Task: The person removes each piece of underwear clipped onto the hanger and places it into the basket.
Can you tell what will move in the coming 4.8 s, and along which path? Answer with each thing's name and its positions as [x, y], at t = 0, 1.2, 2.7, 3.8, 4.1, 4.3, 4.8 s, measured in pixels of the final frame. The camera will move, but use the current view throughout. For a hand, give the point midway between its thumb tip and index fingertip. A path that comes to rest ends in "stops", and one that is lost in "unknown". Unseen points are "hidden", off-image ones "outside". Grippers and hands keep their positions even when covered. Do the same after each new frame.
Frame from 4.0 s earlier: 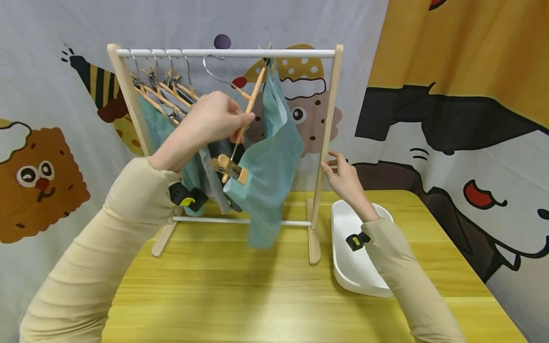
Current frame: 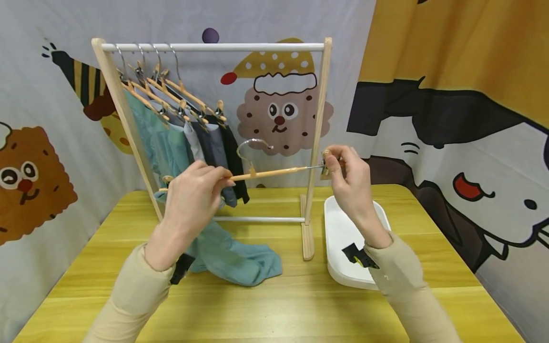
wooden clip hanger: [253, 175] [280, 182] [283, 183] [276, 188] [274, 188] [271, 188] [259, 186]
teal underwear: [225, 253] [219, 257] [221, 257] [227, 270] stops
left hand: [233, 178] [209, 174] [209, 177] [246, 188] [244, 191] [239, 192] [233, 192]
right hand: [327, 152] [301, 178] [302, 180] [295, 183] [293, 185] [288, 183] [237, 244]

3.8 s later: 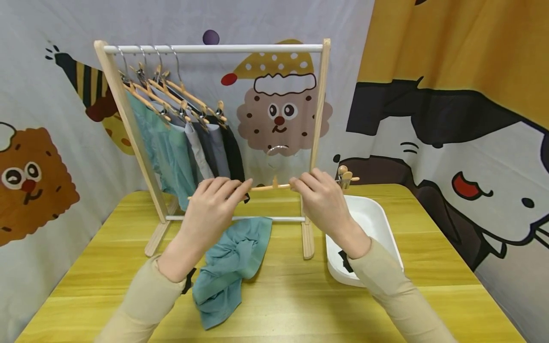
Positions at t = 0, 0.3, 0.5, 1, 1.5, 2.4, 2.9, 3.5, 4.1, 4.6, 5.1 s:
wooden clip hanger: [275, 187] [274, 187] [271, 187] [259, 186] [263, 185] [253, 182] [250, 182] [250, 183] [249, 181] [247, 178] [246, 143]
teal underwear: [229, 267] [229, 267] [229, 267] [229, 267] [227, 272] [309, 226] [343, 219] [338, 233] stops
left hand: [246, 187] [244, 190] [240, 191] [233, 191] [239, 190] [230, 188] [227, 188] [227, 189] [226, 187] [222, 182] [219, 149]
right hand: [294, 182] [292, 184] [288, 182] [238, 243] [227, 273] [324, 225] [362, 213] [349, 204] [319, 164] [314, 165] [313, 166]

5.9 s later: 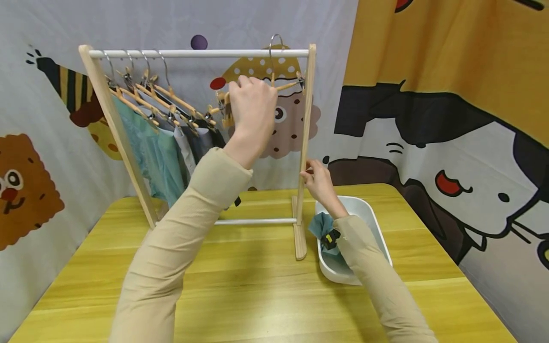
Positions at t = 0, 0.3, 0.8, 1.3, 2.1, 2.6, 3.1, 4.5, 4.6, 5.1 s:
wooden clip hanger: [273, 90] [280, 94] [291, 101] [284, 103] [290, 98] stops
wooden clip hanger: [172, 95] [172, 95] [172, 95] [172, 95] [174, 97] [175, 98] [175, 100] [196, 92] [201, 96] [215, 126]
black underwear: [218, 141] [218, 141] [218, 141] [218, 141] [218, 141] [225, 164] [227, 164] [231, 172] [232, 175] [230, 186]
left hand: [258, 96] [275, 96] [295, 106] [301, 97] [189, 92] [175, 88] [180, 99] [199, 100] [203, 105] [219, 135]

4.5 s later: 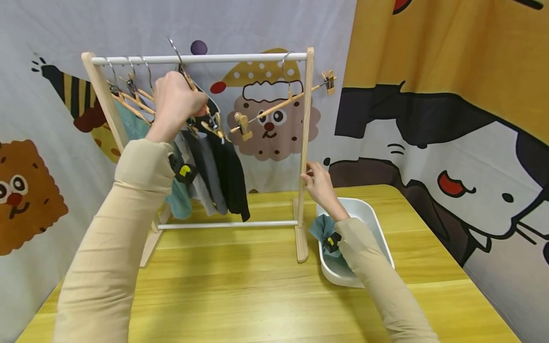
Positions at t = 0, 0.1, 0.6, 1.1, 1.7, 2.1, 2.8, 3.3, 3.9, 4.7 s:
wooden clip hanger: [196, 95] [201, 99] [216, 129] [218, 161] [217, 180] [219, 191] [232, 205] [233, 202] [234, 197] [235, 195]
black underwear: [232, 171] [232, 175] [230, 186] [228, 219] [216, 238] [211, 251] [211, 264] [216, 262] [232, 254] [229, 274]
left hand: [200, 104] [203, 108] [219, 138] [217, 171] [210, 192] [209, 203] [222, 215] [223, 212] [222, 205] [223, 204]
right hand: [304, 169] [303, 169] [303, 169] [303, 170] [303, 169] [307, 163] [282, 165] [288, 167] [289, 166] [291, 164]

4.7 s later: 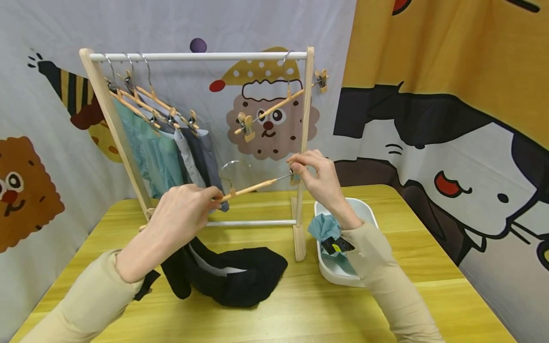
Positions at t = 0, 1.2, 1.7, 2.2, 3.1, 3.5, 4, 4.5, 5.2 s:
wooden clip hanger: [234, 193] [251, 197] [257, 193] [262, 189] [262, 191] [255, 199] [250, 202] stops
black underwear: [227, 273] [232, 281] [234, 279] [236, 280] [236, 284] [236, 284] [236, 284] [236, 284] [228, 281]
left hand: [222, 203] [214, 195] [200, 205] [194, 200] [203, 202] [229, 202] [236, 206] stops
right hand: [290, 163] [267, 194] [274, 191] [278, 188] [279, 191] [272, 196] [265, 198] [222, 266] [232, 283]

